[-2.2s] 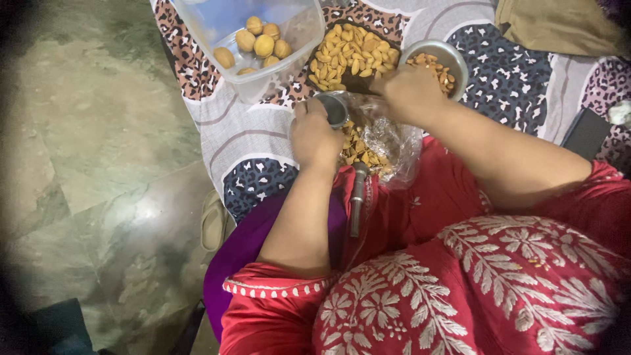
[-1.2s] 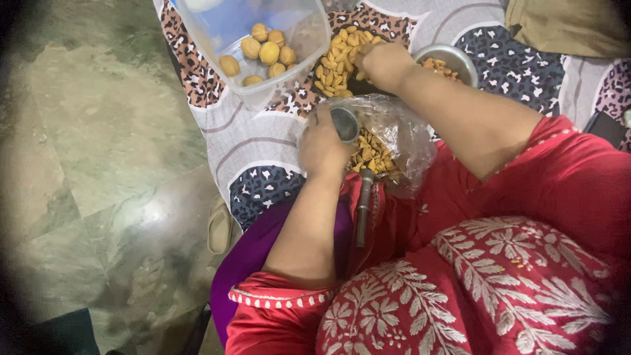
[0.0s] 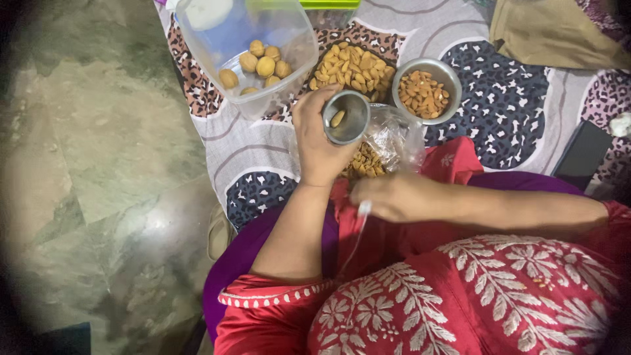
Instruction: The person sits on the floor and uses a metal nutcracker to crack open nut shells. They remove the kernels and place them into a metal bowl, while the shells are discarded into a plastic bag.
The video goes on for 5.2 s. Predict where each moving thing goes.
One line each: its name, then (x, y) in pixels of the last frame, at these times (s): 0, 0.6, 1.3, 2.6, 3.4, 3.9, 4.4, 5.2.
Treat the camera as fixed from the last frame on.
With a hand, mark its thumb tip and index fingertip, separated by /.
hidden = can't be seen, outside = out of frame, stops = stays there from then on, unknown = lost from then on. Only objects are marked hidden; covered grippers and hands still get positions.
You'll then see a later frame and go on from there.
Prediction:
small steel mortar cup: (345, 116) (342, 118) (344, 117) (333, 125) (325, 123) stops
metal pestle: (382, 183) (439, 135) (418, 170) (390, 215) stops
almond: (337, 118) (333, 122) (337, 118) (363, 138) (363, 127) (364, 134) (360, 132) hidden
left hand: (363, 124)/(333, 91) (352, 124)/(332, 91) (357, 129)/(334, 92) (342, 140)/(328, 105) (362, 134)/(357, 122) (363, 141)/(362, 127) (350, 146)/(359, 127) (364, 142)/(371, 116)
right hand: (364, 210)/(354, 203) (486, 148)/(514, 147) (461, 195)/(460, 192) (369, 137)/(358, 138) (377, 134)/(363, 130) (373, 139)/(373, 133) (368, 131)/(367, 144) (374, 126)/(368, 135)

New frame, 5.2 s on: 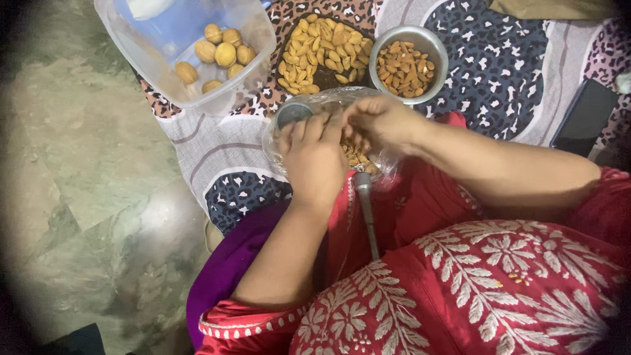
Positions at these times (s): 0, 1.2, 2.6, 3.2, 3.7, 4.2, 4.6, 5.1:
almond: hidden hidden (350, 127) (333, 135) (332, 122) (337, 125) stops
left hand: (334, 139)/(338, 111) (310, 146)/(302, 128) (347, 133)/(347, 124) (327, 136)/(331, 142) (326, 128)/(325, 115) (351, 133)/(349, 120) (335, 127)/(335, 117) (337, 127)/(331, 113)
right hand: (349, 117)/(343, 127) (314, 88)/(299, 83) (357, 134)/(349, 121) (343, 141)/(339, 135) (348, 135)/(339, 118) (352, 129)/(337, 126) (347, 129)/(341, 125) (350, 137)/(342, 123)

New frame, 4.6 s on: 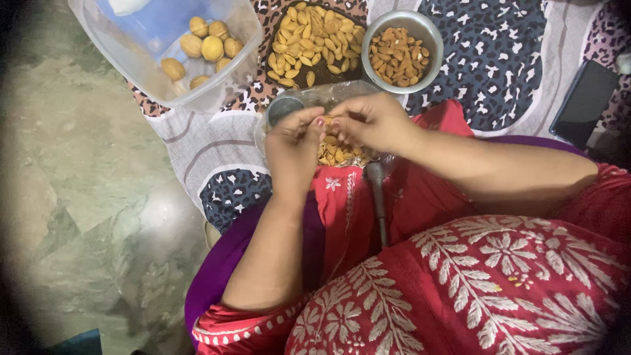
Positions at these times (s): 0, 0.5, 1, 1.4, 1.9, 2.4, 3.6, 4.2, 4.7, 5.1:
left hand: (322, 120)/(322, 110) (324, 120)/(318, 106) (328, 126)/(331, 115) (322, 118)/(324, 109) (319, 119)/(319, 115) (320, 115)/(324, 118) (324, 134)/(321, 123) (329, 121)/(326, 108) (325, 127)/(329, 117) (326, 127)/(327, 121)
right hand: (334, 122)/(328, 118) (336, 130)/(327, 116) (333, 127)/(338, 119) (336, 118)/(338, 114) (333, 120)/(334, 116) (336, 115)/(335, 112) (327, 82)/(310, 76) (335, 127)/(334, 116) (338, 128)/(332, 125) (338, 126)/(326, 121)

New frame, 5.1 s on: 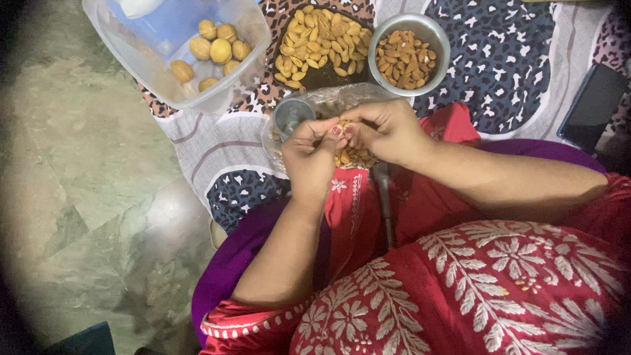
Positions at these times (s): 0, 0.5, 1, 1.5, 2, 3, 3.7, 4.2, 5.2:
almond: (344, 124) (331, 118) (340, 123) hidden hidden hidden hidden hidden hidden
almond: hidden hidden hidden hidden hidden hidden hidden (342, 114) (338, 126)
left hand: (335, 129)/(337, 122) (325, 124)/(324, 112) (333, 130)/(331, 119) (324, 136)/(324, 121) (389, 145)/(371, 123) (386, 147)/(370, 132) (314, 108)/(298, 98) (341, 122)/(336, 105) (333, 127)/(332, 123)
right hand: (348, 127)/(337, 122) (343, 120)/(329, 116) (345, 123)/(343, 123) (418, 62)/(414, 42) (345, 105)/(338, 93) (343, 104)/(346, 91) (348, 72)/(350, 67) (349, 119)/(341, 109) (344, 130)/(343, 125)

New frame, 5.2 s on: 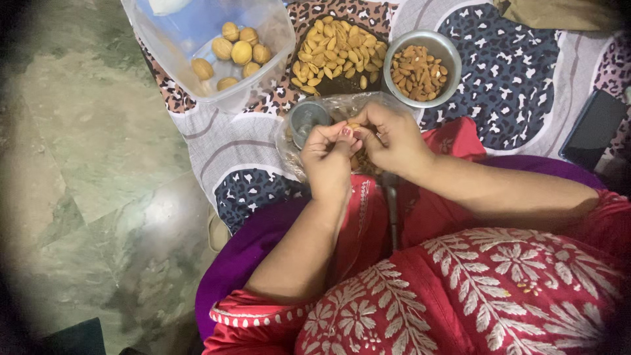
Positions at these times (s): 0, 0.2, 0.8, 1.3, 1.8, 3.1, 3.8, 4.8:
small steel mortar cup: (309, 121) (309, 121) (314, 119) (308, 123) (316, 122) (327, 126) (343, 130) (307, 125)
metal pestle: (392, 211) (392, 211) (392, 211) (392, 211) (394, 212) (383, 140) (395, 217) (395, 217)
almond: (353, 126) (354, 124) (351, 105) (313, 130) (312, 123) hidden hidden hidden
left hand: (347, 127)/(347, 124) (345, 129)/(343, 123) (335, 137)/(296, 95) (327, 143)/(294, 108) (340, 129)/(298, 99) (343, 134)/(319, 100) (333, 144)/(347, 109) (327, 143)/(308, 112)
right hand: (360, 130)/(359, 126) (360, 128)/(358, 120) (360, 111)/(355, 107) (369, 220)/(370, 217) (406, 249)/(402, 243) (388, 151)/(393, 142) (366, 115)/(352, 141) (363, 140)/(353, 141)

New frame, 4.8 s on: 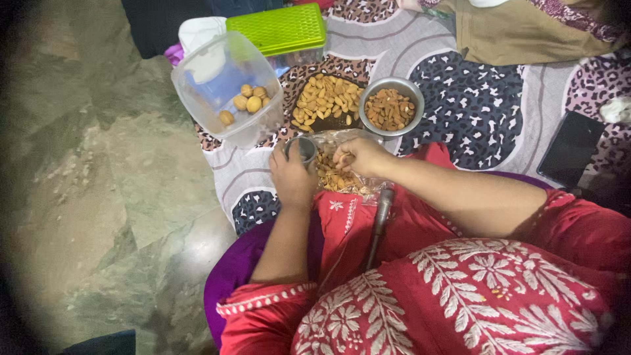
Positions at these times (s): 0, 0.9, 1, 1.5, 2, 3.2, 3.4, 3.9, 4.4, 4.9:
almond: hidden (334, 155) (333, 157) (327, 151) (325, 146) (322, 156) (321, 157) (322, 145) stops
left hand: (312, 164)/(294, 138) (329, 158)/(332, 153) (328, 156)/(331, 154) (322, 155)/(322, 148) (322, 147)/(323, 140) (326, 163)/(327, 147) (318, 159)/(323, 149) (324, 154)/(318, 140) (322, 150)/(323, 143) (319, 145)/(323, 146)
right hand: (346, 162)/(338, 163) (337, 156)/(336, 155) (338, 157)/(336, 153) (334, 154)/(334, 150) (330, 150)/(327, 145) (321, 157)/(330, 151) (327, 139)/(331, 143) (328, 143)/(318, 134) (326, 149)/(326, 143) (323, 152)/(330, 159)

